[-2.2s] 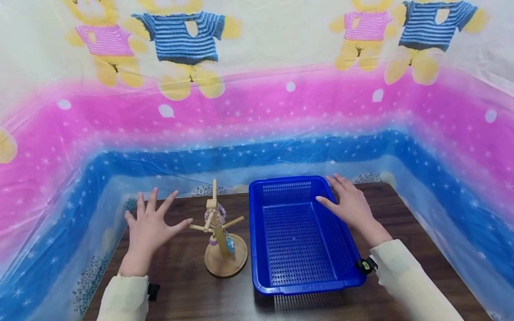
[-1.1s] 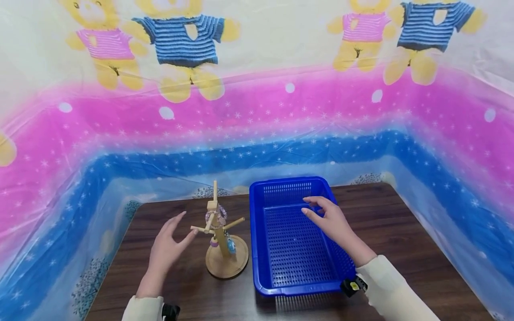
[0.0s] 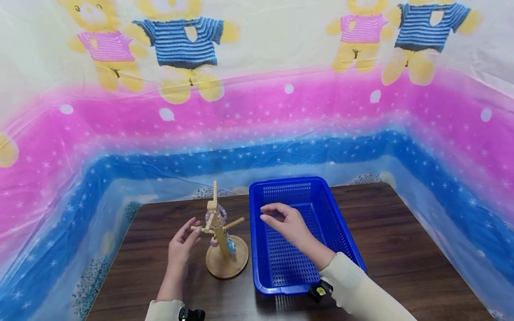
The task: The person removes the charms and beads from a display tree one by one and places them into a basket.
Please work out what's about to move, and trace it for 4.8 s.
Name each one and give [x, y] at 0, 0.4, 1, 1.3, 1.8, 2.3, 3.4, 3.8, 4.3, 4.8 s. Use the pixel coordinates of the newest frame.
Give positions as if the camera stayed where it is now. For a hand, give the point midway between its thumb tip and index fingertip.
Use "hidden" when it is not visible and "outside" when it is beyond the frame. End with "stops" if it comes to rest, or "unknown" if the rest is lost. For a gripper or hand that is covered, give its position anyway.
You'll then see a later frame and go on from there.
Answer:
pink bead bracelet: [212, 219] [212, 219] [212, 219] [212, 219] [212, 219] [212, 219] [211, 220] [210, 226] [210, 229] [209, 234]
right hand: [257, 211] [241, 212] [225, 212] [220, 212] [216, 212] [215, 211] [212, 214] [210, 218] [209, 223] [208, 226]

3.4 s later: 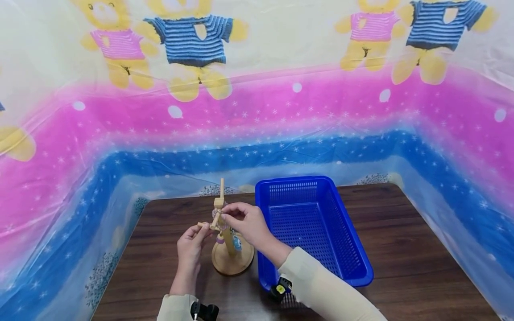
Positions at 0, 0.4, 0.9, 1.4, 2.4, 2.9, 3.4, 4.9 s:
pink bead bracelet: [218, 218] [217, 223] [216, 226] [215, 231] [215, 236] [223, 237] [236, 231] [271, 215]
right hand: [219, 212] [217, 215] [216, 220] [215, 223] [215, 226] [222, 225] [234, 219] [267, 205]

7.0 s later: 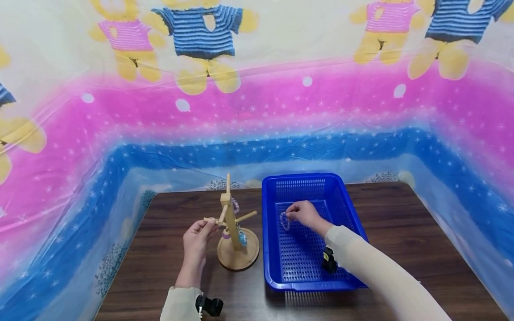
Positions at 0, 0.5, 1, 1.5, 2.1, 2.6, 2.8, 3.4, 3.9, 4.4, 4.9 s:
pink bead bracelet: [285, 221] [289, 221] [293, 221] [295, 222] stops
right hand: [281, 212] [286, 211] [291, 212] [294, 214] [295, 215] [297, 216] [298, 216] [298, 215] [299, 211] [295, 202] [284, 203]

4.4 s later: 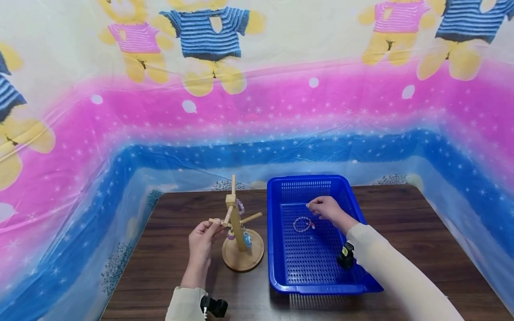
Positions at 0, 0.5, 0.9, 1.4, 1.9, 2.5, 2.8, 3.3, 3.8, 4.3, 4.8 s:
left hand: [217, 218] [216, 218] [217, 218] [217, 218] [217, 218] [217, 218] [216, 217] [220, 212] [226, 207] [234, 205] [237, 206]
right hand: [300, 204] [289, 205] [276, 209] [262, 210] [256, 210] [254, 212] [254, 215] [250, 220] [244, 228] [237, 232] [234, 233]

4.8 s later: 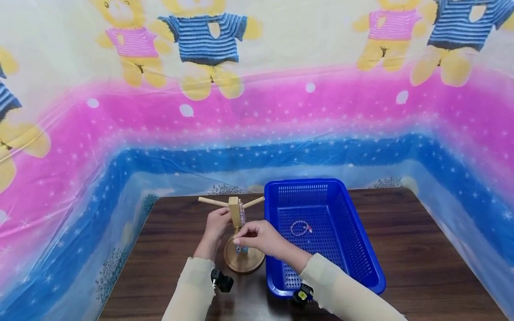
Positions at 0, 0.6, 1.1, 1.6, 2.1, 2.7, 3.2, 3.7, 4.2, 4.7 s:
left hand: [234, 209] [214, 201] [205, 197] stops
right hand: [231, 237] [233, 236] [232, 237] [230, 237] [240, 231] [243, 229] [239, 229] stops

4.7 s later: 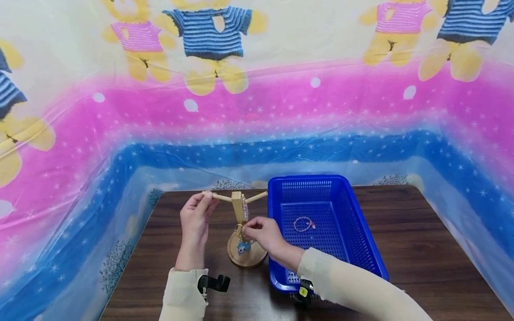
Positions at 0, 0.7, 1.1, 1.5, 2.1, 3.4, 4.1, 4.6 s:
blue charm keychain with gold ring: [243, 243] [242, 244] [241, 248] [241, 248] [240, 250] [238, 248] [248, 247] [262, 242]
right hand: [240, 226] [238, 228] [238, 231] [237, 231] [236, 231] [235, 230] [244, 227] [257, 222]

